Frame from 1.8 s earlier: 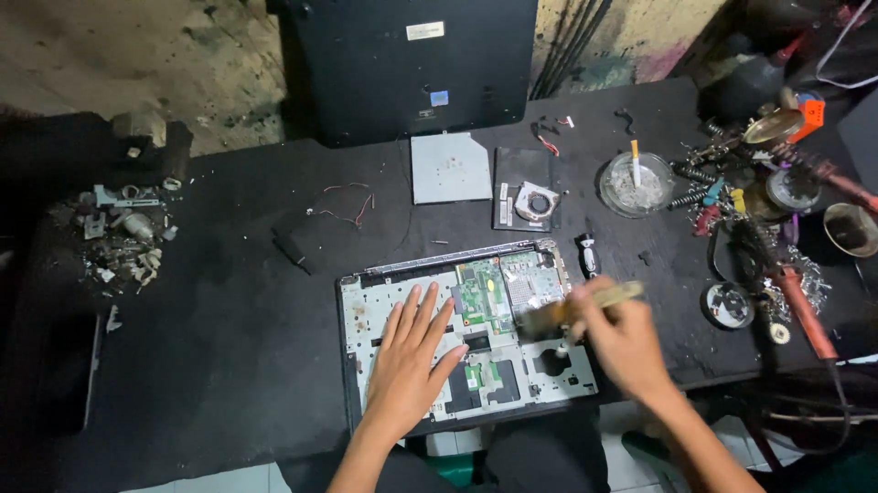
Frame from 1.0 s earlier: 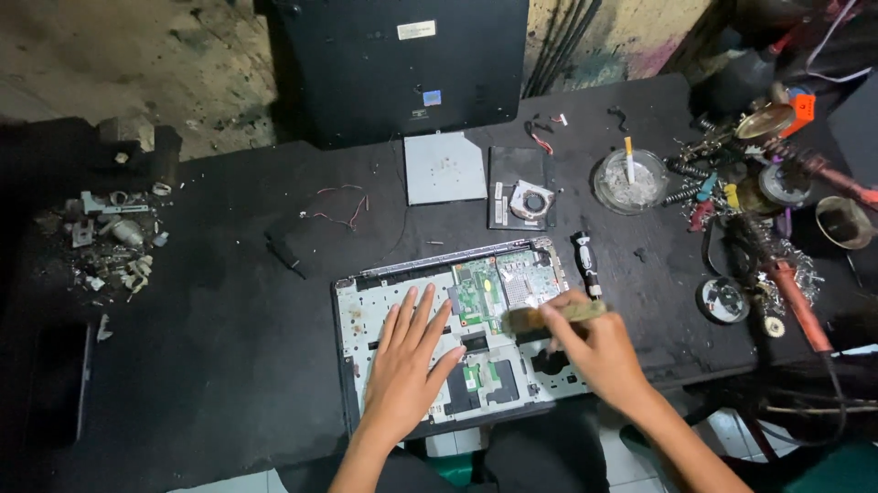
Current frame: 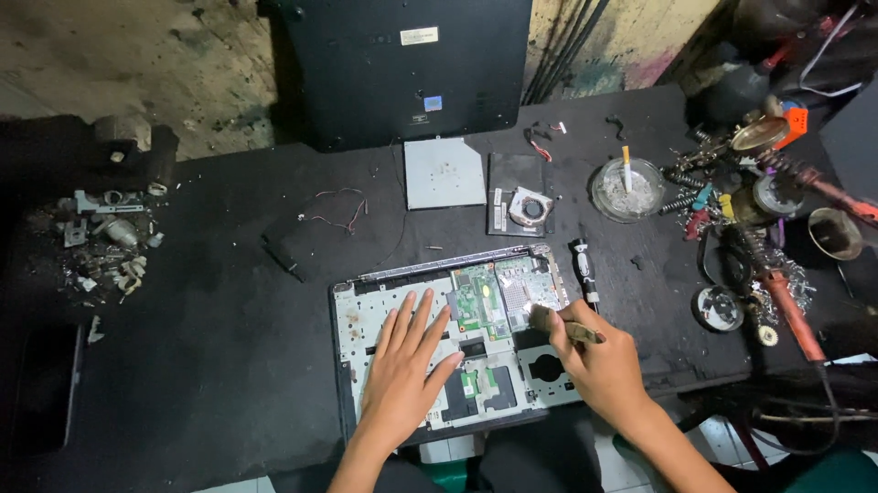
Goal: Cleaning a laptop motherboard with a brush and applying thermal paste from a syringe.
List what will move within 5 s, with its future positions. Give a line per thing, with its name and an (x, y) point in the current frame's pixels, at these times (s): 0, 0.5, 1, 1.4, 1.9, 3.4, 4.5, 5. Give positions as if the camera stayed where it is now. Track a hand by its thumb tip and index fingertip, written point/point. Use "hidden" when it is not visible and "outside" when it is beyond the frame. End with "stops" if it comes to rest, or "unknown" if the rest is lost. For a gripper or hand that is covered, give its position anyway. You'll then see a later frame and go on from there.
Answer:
wooden-handled paintbrush: (565, 327) (525, 329) (492, 265) (515, 319) (489, 300) (492, 308) (541, 324) (640, 290)
right hand: (554, 324)/(565, 338) (515, 335)/(503, 325) (480, 267)/(480, 270) (504, 321)/(506, 331) (481, 304)/(506, 325) (485, 304)/(498, 330) (535, 316)/(532, 341) (617, 278)/(643, 284)

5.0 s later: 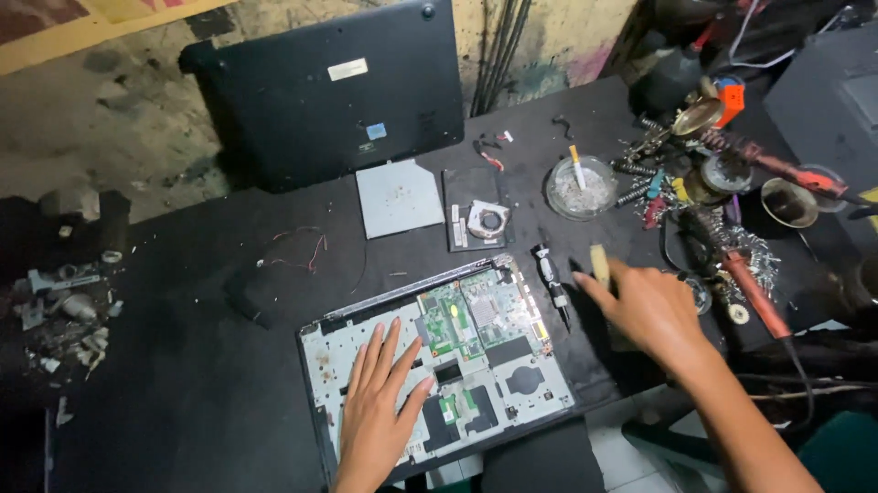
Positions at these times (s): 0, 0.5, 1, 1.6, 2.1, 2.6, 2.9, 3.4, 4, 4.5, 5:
wooden-handled paintbrush: (606, 288) (585, 283) (577, 291) stops
black and silver screwdriver: (551, 283) (551, 283) (550, 271) (562, 223) (549, 225) (539, 231) (532, 235) (535, 232) (534, 229) (536, 228) (523, 245)
right hand: (580, 280)/(609, 280) (566, 267)/(611, 265) (546, 279)/(570, 287) (549, 241)/(581, 204) (536, 247)/(566, 201) (531, 251)/(556, 204) (524, 256)/(548, 211) (532, 253)/(548, 210) (528, 250)/(549, 203) (531, 245)/(552, 200) (534, 267)/(536, 223)

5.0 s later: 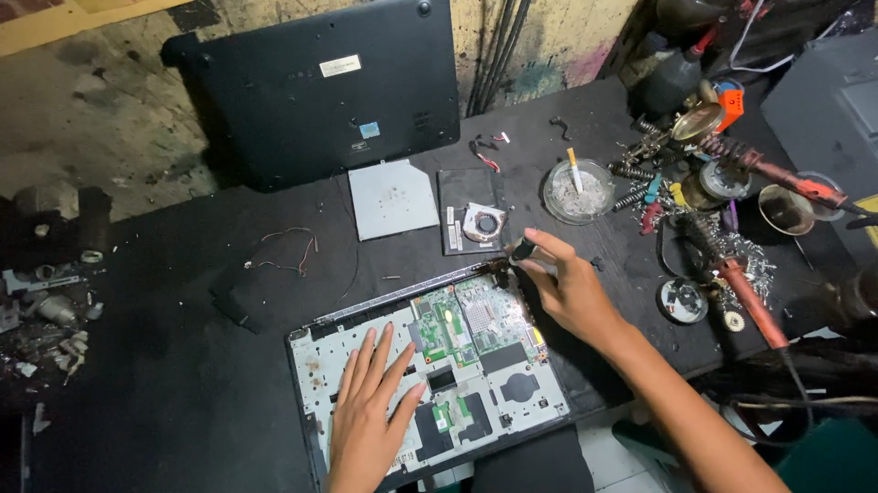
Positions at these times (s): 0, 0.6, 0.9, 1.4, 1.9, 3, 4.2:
black and silver screwdriver: (520, 253) (520, 250) (518, 253) (435, 265) (432, 266) (473, 284) (462, 362)
right hand: (530, 275)/(533, 231) (517, 270)/(537, 230) (520, 270)/(530, 230) (424, 287)/(442, 240) (422, 285)/(441, 238) (456, 307)/(490, 259) (470, 378)/(466, 349)

